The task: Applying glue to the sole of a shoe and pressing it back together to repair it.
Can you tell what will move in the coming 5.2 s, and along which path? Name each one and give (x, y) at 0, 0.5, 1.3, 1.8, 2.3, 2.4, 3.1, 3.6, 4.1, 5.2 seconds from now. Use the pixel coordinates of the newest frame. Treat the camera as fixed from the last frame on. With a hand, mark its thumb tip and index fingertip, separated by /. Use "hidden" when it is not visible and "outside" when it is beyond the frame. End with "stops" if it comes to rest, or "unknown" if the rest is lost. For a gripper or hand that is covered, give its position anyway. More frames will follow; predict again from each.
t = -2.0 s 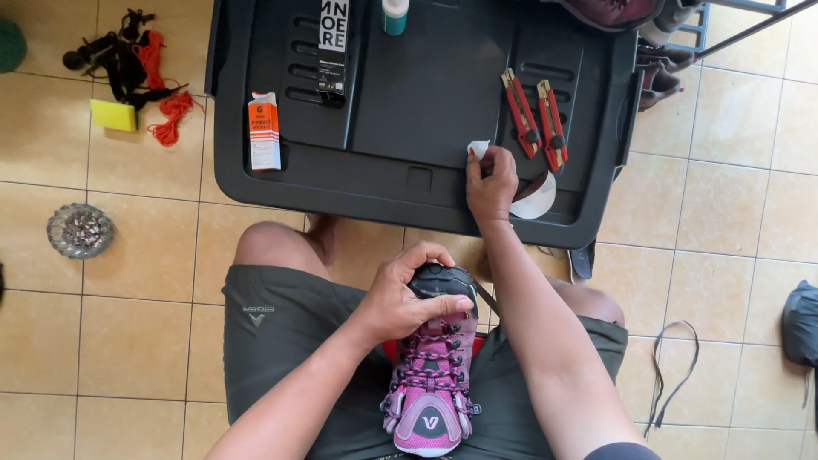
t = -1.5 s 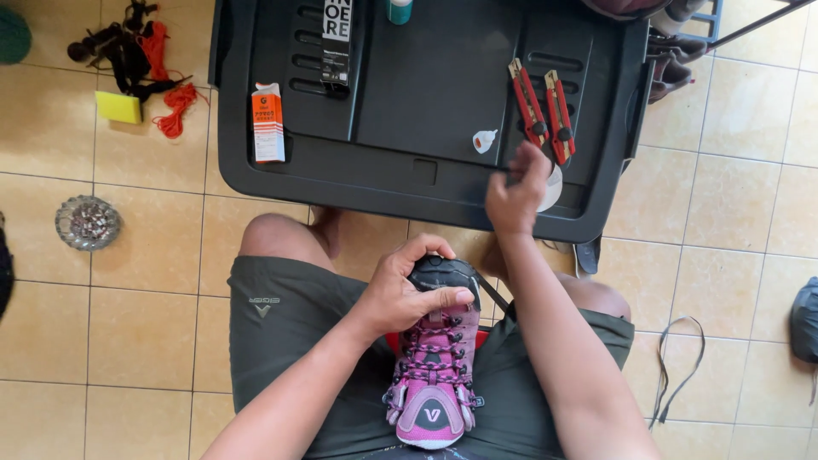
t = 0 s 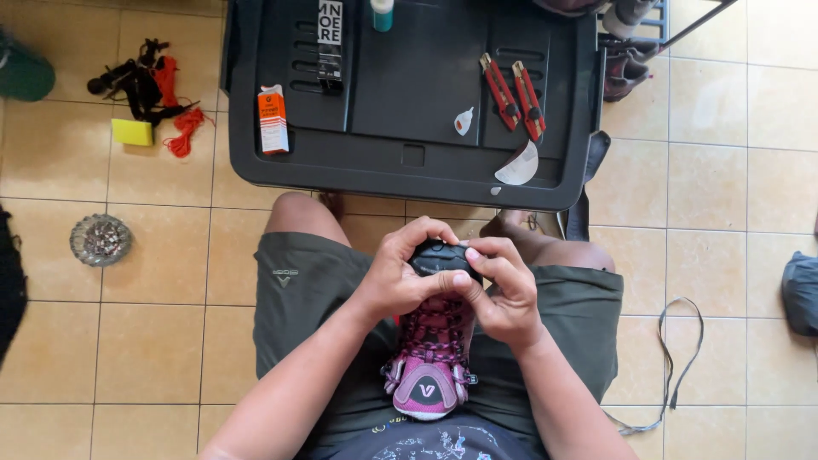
pink hiking shoe with black toe: (433, 332) (429, 323) (419, 321) (445, 319) (439, 324) (437, 323) (429, 318) (429, 316) (433, 307) (441, 310)
left hand: (470, 280)/(455, 241) (457, 241)/(421, 192) (426, 241)/(416, 220) (466, 238)/(448, 216) (413, 193)/(451, 210) (440, 210)/(450, 207) (443, 255)/(430, 211) (441, 239)/(430, 211) (452, 231)/(441, 201) (465, 241)/(448, 215)
right hand: (457, 276)/(467, 255) (457, 236)/(459, 222) (449, 243)/(453, 226) (479, 238)/(478, 231) (474, 250)/(474, 237) (469, 245)/(470, 232) (450, 243)/(453, 232) (450, 239)/(456, 228) (472, 213)/(464, 212) (466, 202)/(464, 206)

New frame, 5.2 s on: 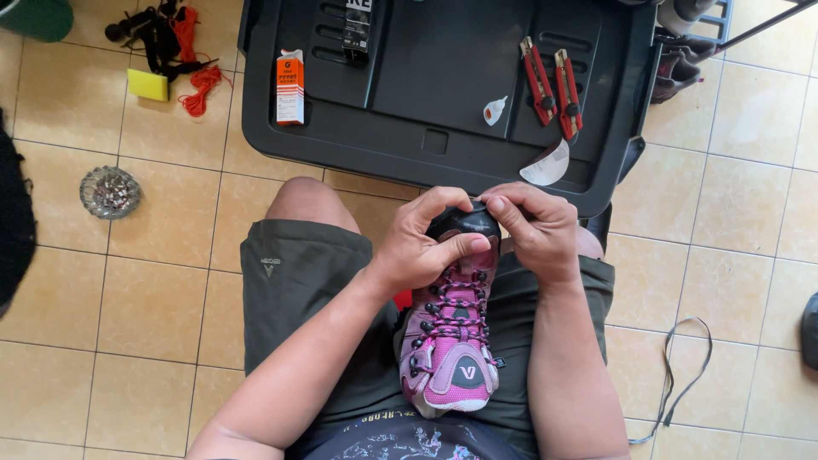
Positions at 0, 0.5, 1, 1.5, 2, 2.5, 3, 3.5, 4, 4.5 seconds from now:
pink hiking shoe with black toe: (451, 312) (449, 311) (446, 307) (449, 309) (463, 316) (461, 319) (458, 309) (446, 305) (433, 282) (425, 294)
left hand: (485, 241)/(470, 210) (480, 236)/(467, 209) (474, 228)/(460, 203) (476, 230)/(460, 201) (454, 210)/(470, 208) (457, 216)/(470, 222) (447, 210)/(451, 216) (470, 223)/(453, 179) (445, 189)/(435, 163) (448, 205)/(448, 177)
right hand: (491, 197)/(487, 201) (486, 198)/(482, 203) (498, 192)/(482, 186) (503, 221)/(478, 199) (519, 235)/(478, 197) (529, 243)/(481, 202) (511, 233)/(490, 185) (475, 227)/(474, 190) (499, 145)/(526, 133) (485, 120)/(502, 117)

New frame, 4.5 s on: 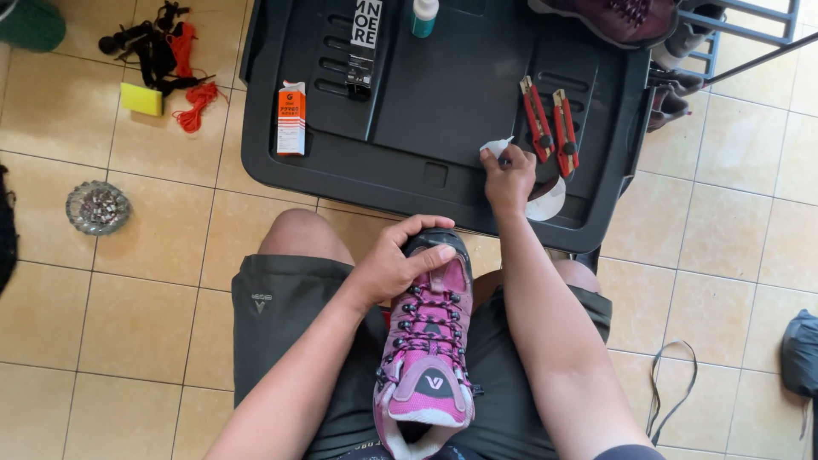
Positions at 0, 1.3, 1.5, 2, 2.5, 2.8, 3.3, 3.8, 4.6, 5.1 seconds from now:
pink hiking shoe with black toe: (428, 342) (432, 365) stops
small white glue bottle: (495, 149) (500, 284) (499, 292) (493, 297) (493, 297) (492, 299) (491, 299) (493, 297) (499, 298) (503, 300)
left hand: (452, 253)/(451, 224) (466, 281)/(468, 243) (465, 280)/(467, 242) (465, 281)/(467, 243) (466, 281)/(469, 242) (463, 283)/(449, 241) (464, 282)/(450, 248) stops
right hand: (485, 154)/(501, 152) (505, 282)/(513, 269) (497, 290)/(508, 277) (492, 295)/(507, 280) (491, 296)/(506, 284) (498, 299)/(511, 288) (498, 303)/(513, 291) (503, 300)/(514, 287) (508, 302)/(522, 292) (514, 304)/(525, 292)

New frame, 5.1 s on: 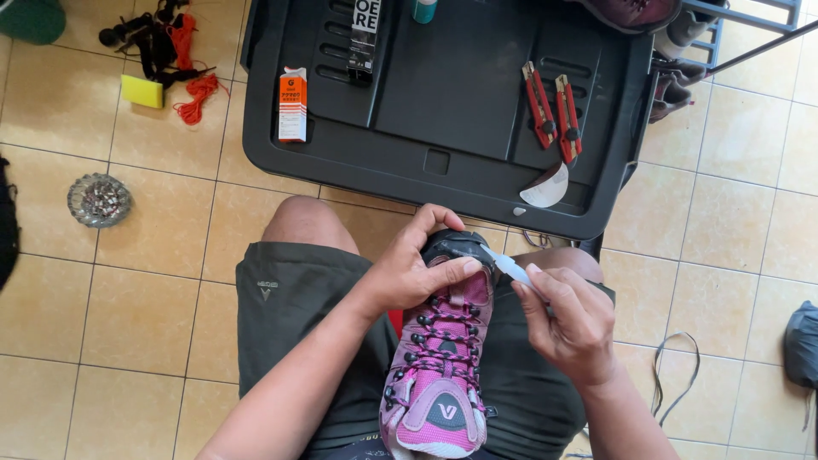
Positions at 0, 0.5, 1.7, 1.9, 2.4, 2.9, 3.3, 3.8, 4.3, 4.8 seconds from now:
pink hiking shoe with black toe: (438, 349) (439, 352) (440, 356) (439, 355) (441, 356) (441, 355) (438, 355) (438, 351) (432, 340) (432, 332)
small white glue bottle: (515, 271) (518, 260) (551, 265) (556, 268) (568, 268) (573, 272) (580, 270) (567, 144) (497, 123) (497, 120)
left hand: (472, 268)/(460, 231) (476, 270)/(464, 227) (471, 275)/(459, 236) (468, 276)/(456, 235) (469, 277)/(457, 237) (471, 278)/(457, 237) (465, 276)/(459, 222) (460, 283)/(460, 243) (459, 276)/(458, 245) (456, 263)/(456, 232)
right hand: (522, 284)/(533, 272) (523, 269)/(525, 257) (536, 279)/(539, 266) (541, 283)/(546, 271) (541, 284)/(543, 273) (541, 284)/(544, 275) (551, 274)/(547, 260) (517, 170)/(530, 152) (482, 143)/(498, 132) (480, 148)/(505, 128)

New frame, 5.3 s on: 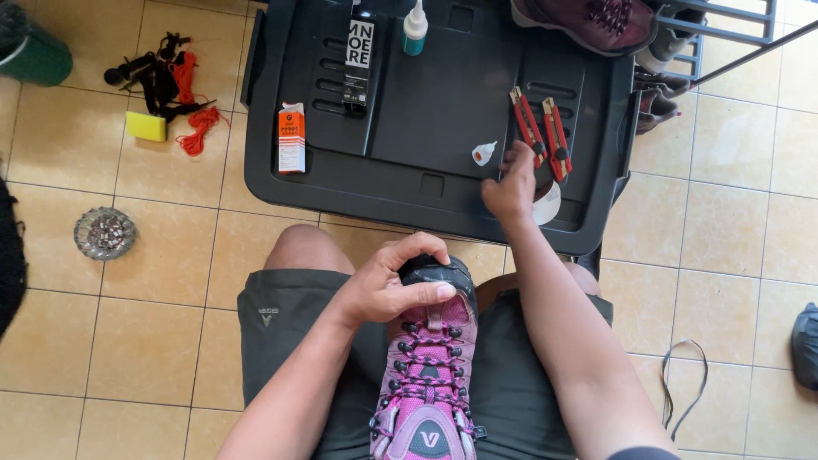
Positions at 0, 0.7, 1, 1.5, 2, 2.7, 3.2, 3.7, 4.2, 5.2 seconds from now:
left hand: (449, 294)/(446, 263) (451, 315)/(453, 284) (455, 327)/(455, 294) (456, 330)/(456, 297) (458, 324)/(457, 293) (465, 302)/(462, 276) (465, 304)/(463, 276) (464, 304)/(465, 277) (460, 299)/(456, 242) (468, 282)/(463, 262)
right hand: (490, 182)/(517, 145) (460, 320)/(472, 287) (470, 330)/(480, 296) (469, 332)/(471, 300) (471, 326)/(517, 308) (503, 312)/(542, 305) (509, 244)/(495, 265) (513, 299)/(476, 246) (458, 304)/(468, 260) (456, 296)/(465, 273)

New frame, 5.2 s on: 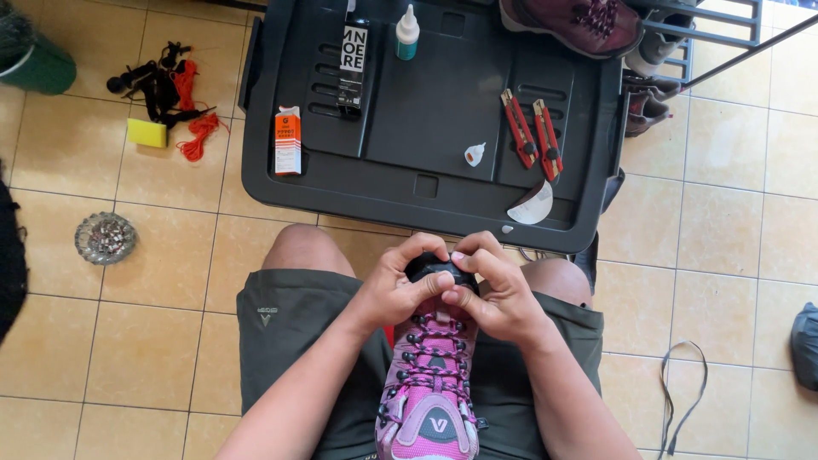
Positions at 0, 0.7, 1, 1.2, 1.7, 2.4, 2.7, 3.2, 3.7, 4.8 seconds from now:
pink hiking shoe with black toe: (432, 358) (447, 325) (456, 321) (444, 331) (445, 337) (443, 336) (444, 334) (438, 345) (432, 342) (424, 350)
left hand: (455, 275)/(450, 256) (458, 263)/(438, 208) (416, 227)/(454, 216) (411, 237)/(443, 219) (428, 238)/(450, 225) (425, 238)/(456, 228) (445, 271)/(434, 214) (442, 285)/(450, 245) (439, 267)/(444, 250) (455, 302)/(468, 242)
right hand: (445, 290)/(454, 267) (477, 260)/(456, 238) (474, 255)/(453, 243) (455, 249)/(436, 235) (443, 269)/(440, 226) (432, 279)/(438, 228) (446, 278)/(448, 214) (458, 296)/(457, 228) (439, 277)/(445, 234) (485, 251)/(456, 231)

